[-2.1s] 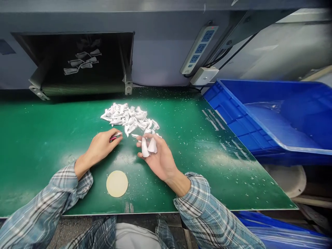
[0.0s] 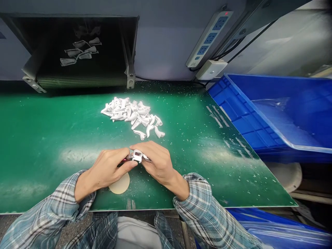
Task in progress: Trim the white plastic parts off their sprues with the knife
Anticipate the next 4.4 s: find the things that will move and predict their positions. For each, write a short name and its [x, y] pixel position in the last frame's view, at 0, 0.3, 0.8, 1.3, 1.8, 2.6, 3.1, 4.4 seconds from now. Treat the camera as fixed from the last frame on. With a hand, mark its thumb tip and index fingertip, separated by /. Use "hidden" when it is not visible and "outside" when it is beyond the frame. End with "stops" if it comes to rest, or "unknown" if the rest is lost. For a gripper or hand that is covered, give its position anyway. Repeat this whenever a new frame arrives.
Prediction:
pink-handled trimming knife: [126, 158] [127, 158] [122, 149] [104, 153] [120, 150] [125, 154] [109, 139] [121, 151]
handful of white plastic parts: [142, 156] [142, 156] [144, 151] [144, 153] [145, 150] [143, 151] [140, 154] [140, 156]
left hand: [133, 159]/[123, 165] [132, 159]/[125, 165] [128, 153]/[123, 148] [129, 153]/[115, 156] [126, 151]/[120, 152] [129, 155]/[130, 154] [115, 142]/[115, 139] [134, 160]/[122, 153]
right hand: [136, 154]/[129, 151] [136, 154]/[128, 151] [134, 149]/[132, 149] [133, 151]/[134, 152] [138, 144]/[133, 148] [142, 140]/[133, 147] [139, 143]/[129, 148] [136, 149]/[130, 146]

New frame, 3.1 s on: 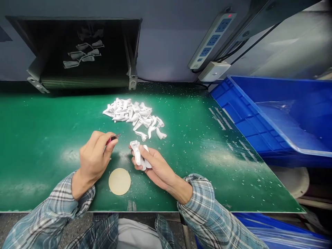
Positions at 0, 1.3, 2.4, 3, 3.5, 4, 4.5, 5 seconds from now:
pink-handled trimming knife: [111, 140] [123, 152] [136, 134] [123, 155] [123, 161] [124, 161] [118, 157] [106, 155]
handful of white plastic parts: [141, 156] [141, 158] [168, 142] [146, 153] [146, 159] [146, 159] [143, 157] [145, 160]
white plastic part: [141, 135] [141, 135] [143, 136] [142, 146] [137, 158] [136, 158] [133, 154] [135, 152]
left hand: [117, 143]/[117, 140] [135, 161]/[123, 154] [137, 137]/[139, 134] [132, 154]/[131, 149] [132, 160]/[122, 166] [132, 160]/[121, 167] [127, 155]/[126, 155] [130, 156]/[117, 156]
right hand: [140, 144]/[130, 149] [138, 150]/[131, 147] [176, 126]/[169, 134] [136, 151]/[135, 146] [137, 156]/[134, 152] [137, 156]/[133, 152] [131, 160]/[132, 152] [135, 154]/[135, 152]

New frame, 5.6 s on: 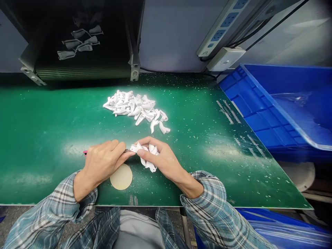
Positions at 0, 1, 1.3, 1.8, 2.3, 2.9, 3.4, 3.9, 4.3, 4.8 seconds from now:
pink-handled trimming knife: [106, 151] [127, 149] [124, 145] [117, 151] [121, 142] [124, 148] [123, 157] [107, 129] [120, 108] [123, 145]
handful of white plastic parts: [147, 156] [145, 154] [142, 154] [142, 155] [142, 153] [141, 155] [141, 157] [147, 149] [151, 150] [147, 144]
white plastic part: [136, 148] [140, 144] [138, 144] [134, 143] [135, 145] [133, 147] [133, 152] [141, 140] hidden hidden
left hand: [132, 152]/[117, 157] [129, 151]/[130, 149] [127, 148]/[125, 145] [129, 147]/[124, 145] [118, 143]/[120, 146] [136, 157]/[122, 152] [136, 162]/[119, 163] [117, 128]/[115, 129] [123, 111]/[122, 111] [133, 141]/[130, 142]
right hand: [136, 150]/[136, 148] [143, 140]/[136, 146] [142, 140]/[137, 150] [140, 144]/[131, 139] [139, 145]/[133, 141] [138, 146]/[130, 143] [138, 151]/[131, 146] [149, 138]/[139, 135] [146, 137]/[147, 140] [134, 148]/[138, 140]

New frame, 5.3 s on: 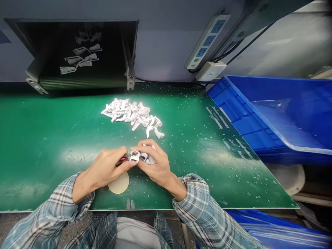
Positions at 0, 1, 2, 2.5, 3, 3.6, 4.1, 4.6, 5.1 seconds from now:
pink-handled trimming knife: [123, 158] [114, 154] [103, 154] [121, 152] [123, 156] [117, 145] [105, 149] [111, 144] [121, 149]
handful of white plastic parts: [142, 156] [139, 158] [141, 158] [143, 156] [143, 156] [139, 158] stops
left hand: [132, 160]/[121, 163] [125, 151]/[123, 154] [128, 155]/[113, 158] [121, 151]/[123, 154] [125, 158]/[128, 156] [117, 147]/[116, 143] [118, 147]/[120, 147] [113, 146]/[115, 146] [131, 162]/[120, 154]
right hand: [135, 156]/[132, 150] [129, 160]/[128, 151] [130, 155]/[133, 154] [137, 146]/[131, 145] [138, 145]/[131, 146] [134, 149]/[128, 150] [136, 146]/[124, 152] [133, 149]/[129, 155] [133, 149]/[132, 155]

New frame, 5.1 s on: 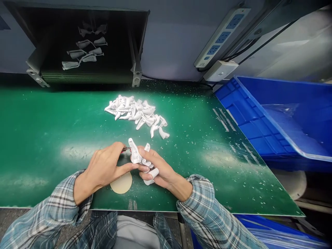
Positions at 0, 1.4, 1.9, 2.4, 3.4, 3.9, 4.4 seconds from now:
pink-handled trimming knife: [124, 149] hidden hidden hidden [112, 161] [127, 153] [130, 162]
handful of white plastic parts: [144, 161] [275, 221] hidden hidden hidden hidden hidden
white plastic part: [163, 133] [163, 133] [163, 133] [163, 133] [136, 145] [142, 149] [142, 158]
right hand: [139, 149]/[136, 155] [290, 235]/[249, 203] outside outside [143, 149]/[132, 143] [141, 154]/[140, 144] [144, 157]/[140, 152]

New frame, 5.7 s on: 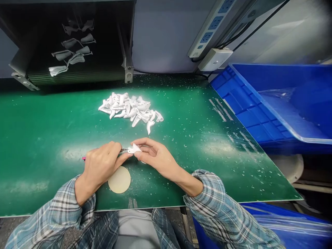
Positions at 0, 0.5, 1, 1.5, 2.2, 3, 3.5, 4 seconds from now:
pink-handled trimming knife: [105, 154] [104, 156] [114, 150] [128, 153] [119, 155] [121, 147] [124, 152] [115, 155]
white plastic part: [134, 149] [135, 150] [139, 144] [138, 146] [133, 146] [134, 149] [134, 152] [136, 147]
left hand: [129, 152]/[115, 155] [130, 153]/[115, 159] [125, 152]/[129, 147] [129, 156]/[132, 151] [128, 153]/[125, 148] [131, 158]/[122, 150] [136, 162]/[120, 159] [127, 151]/[116, 159]
right hand: [134, 154]/[132, 145] [133, 154]/[133, 146] [141, 140]/[133, 137] [140, 143]/[133, 140] [137, 147]/[133, 140] [137, 147]/[128, 145] [138, 150]/[130, 147] [139, 147]/[133, 144]

